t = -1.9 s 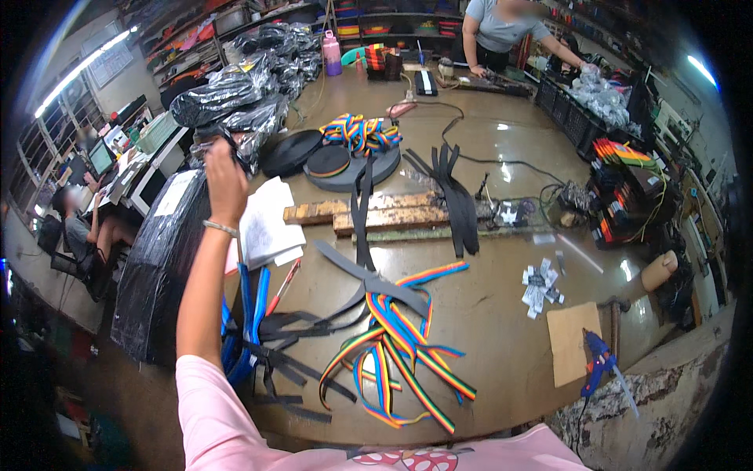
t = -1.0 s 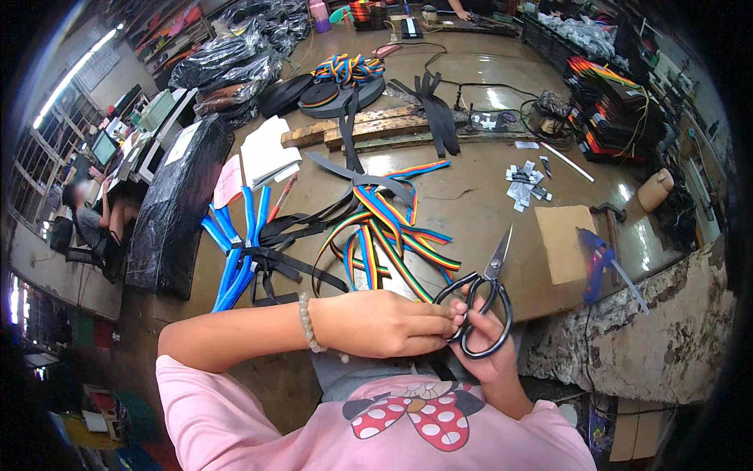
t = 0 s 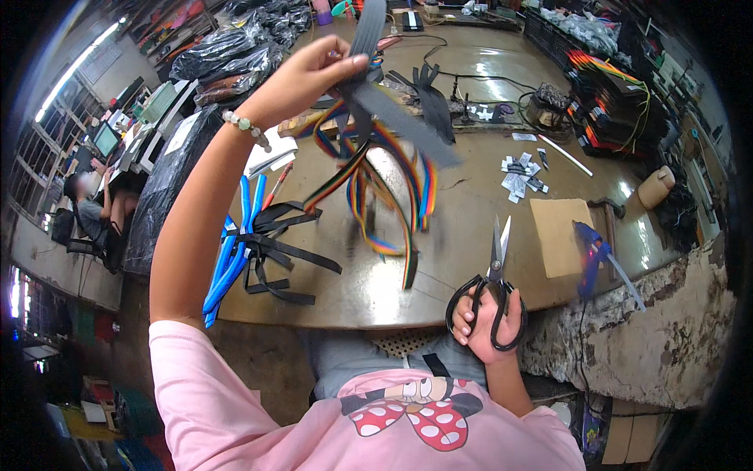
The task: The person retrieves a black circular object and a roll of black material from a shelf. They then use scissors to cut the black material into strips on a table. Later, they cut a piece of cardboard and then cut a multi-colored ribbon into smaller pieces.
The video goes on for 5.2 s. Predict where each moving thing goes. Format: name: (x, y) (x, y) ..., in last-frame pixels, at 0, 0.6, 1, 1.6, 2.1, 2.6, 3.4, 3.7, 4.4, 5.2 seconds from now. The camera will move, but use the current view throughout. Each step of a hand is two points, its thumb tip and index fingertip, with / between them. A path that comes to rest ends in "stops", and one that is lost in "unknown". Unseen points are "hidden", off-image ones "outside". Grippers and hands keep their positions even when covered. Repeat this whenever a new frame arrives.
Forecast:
black-handled scissors: (494, 284) (466, 246) (415, 246) (406, 235) (409, 249) (403, 253) (406, 247) (404, 244) (441, 253) (452, 257)
gray V-shaped straps: (362, 85) (366, 217) (355, 219) (348, 222) (339, 226) (334, 228) (338, 231) (337, 224) (412, 241) (414, 269)
bunch of striped ribbons: (371, 165) (376, 169) (369, 171) (359, 179) (355, 177) (354, 181) (357, 177) (358, 180) (371, 178) (371, 178)
left hand: (360, 66)/(353, 73) (372, 217)/(361, 219) (352, 220)/(361, 224) (348, 226)/(366, 229) (323, 224)/(345, 207) (316, 225)/(337, 206) (324, 223)/(349, 205) (326, 222)/(350, 203) (422, 255)/(415, 262) (396, 258)/(406, 233)
right hand: (520, 288)/(475, 289) (450, 270)/(472, 255) (416, 270)/(441, 248) (410, 258)/(434, 237) (410, 275)/(434, 246) (406, 275)/(430, 246) (414, 263)/(429, 239) (417, 264)/(428, 243) (438, 271)/(448, 248) (420, 267)/(436, 255)

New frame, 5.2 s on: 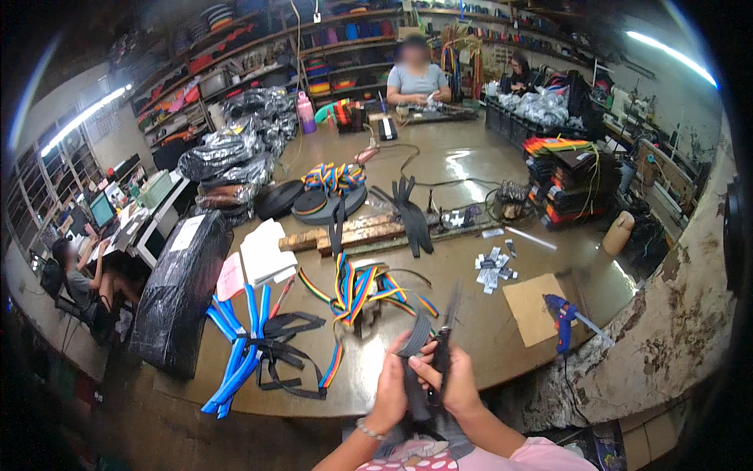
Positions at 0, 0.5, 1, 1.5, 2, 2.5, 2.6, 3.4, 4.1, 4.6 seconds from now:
black-handled scissors: (441, 347) (475, 339) (520, 337) (464, 336) (405, 352) (400, 348) (398, 349) (392, 353) (388, 358) (384, 358)
gray V-shaped straps: (414, 359) (287, 362) (430, 349) (437, 335) stops
bunch of striped ribbons: (371, 292) (371, 292) (371, 292) (370, 292) (386, 306) (382, 305) (380, 305) (376, 304) (375, 304) (383, 304)
rainbow V-shaped ribbon: hidden hidden hidden hidden (366, 327) (357, 336) (357, 337) (353, 334) stops
rainbow V-shaped ribbon: hidden hidden hidden hidden hidden hidden hidden (356, 318) (356, 325) (365, 335)
left hand: (397, 354)/(402, 334) (269, 368)/(252, 347) (451, 368)/(444, 334) (343, 272)/(346, 267) (369, 325)/(373, 323) (353, 329)/(358, 326) (353, 331)/(357, 325) (339, 330)/(355, 315) stops
right hand: (416, 359)/(428, 348) (460, 350)/(469, 350) (508, 339)/(511, 338) (477, 348)/(483, 328) (402, 377)/(425, 361) (401, 374)/(429, 360) (401, 375)/(428, 361) (398, 381)/(424, 361) (392, 386)/(421, 372) (384, 385)/(413, 376)

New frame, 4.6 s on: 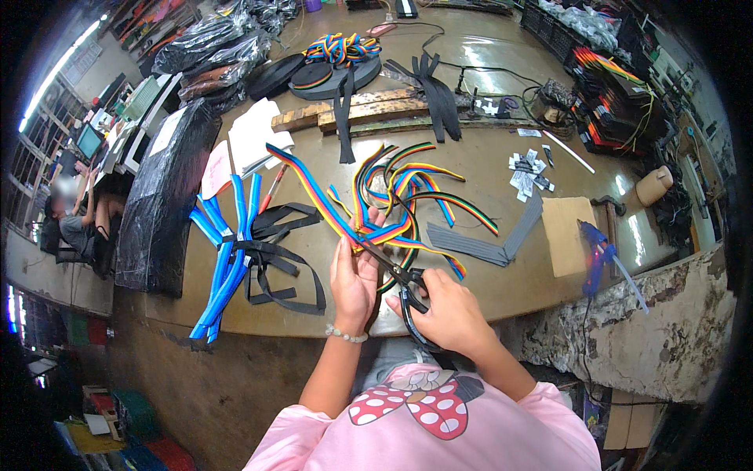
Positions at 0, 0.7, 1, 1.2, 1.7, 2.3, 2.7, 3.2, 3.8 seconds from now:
black-handled scissors: (402, 277) (482, 259) (501, 236) (492, 246) stops
rainbow V-shaped ribbon: (356, 240) (273, 229) (405, 257) (417, 263) (418, 266) (333, 201) (463, 301) (449, 320) (132, 240)
rainbow V-shaped ribbon: (374, 235) (285, 242) (424, 230) (427, 253) (430, 252) (421, 303) (452, 330) (457, 328) (135, 246)
left hand: (342, 236)/(363, 214) (249, 216)/(277, 194) (423, 265)/(418, 215) (448, 279)/(431, 236) (422, 266)/(421, 249) (346, 237)/(339, 204) (461, 357)/(449, 298) (447, 348)/(437, 342) (148, 248)/(142, 240)
right hand: (394, 304)/(428, 291) (472, 270)/(488, 260) (511, 251)/(529, 228) (473, 272)/(478, 254) (431, 279)/(434, 256) (436, 297)/(434, 288) (463, 304)/(471, 294) (452, 347)/(444, 305) (505, 238)/(503, 232)

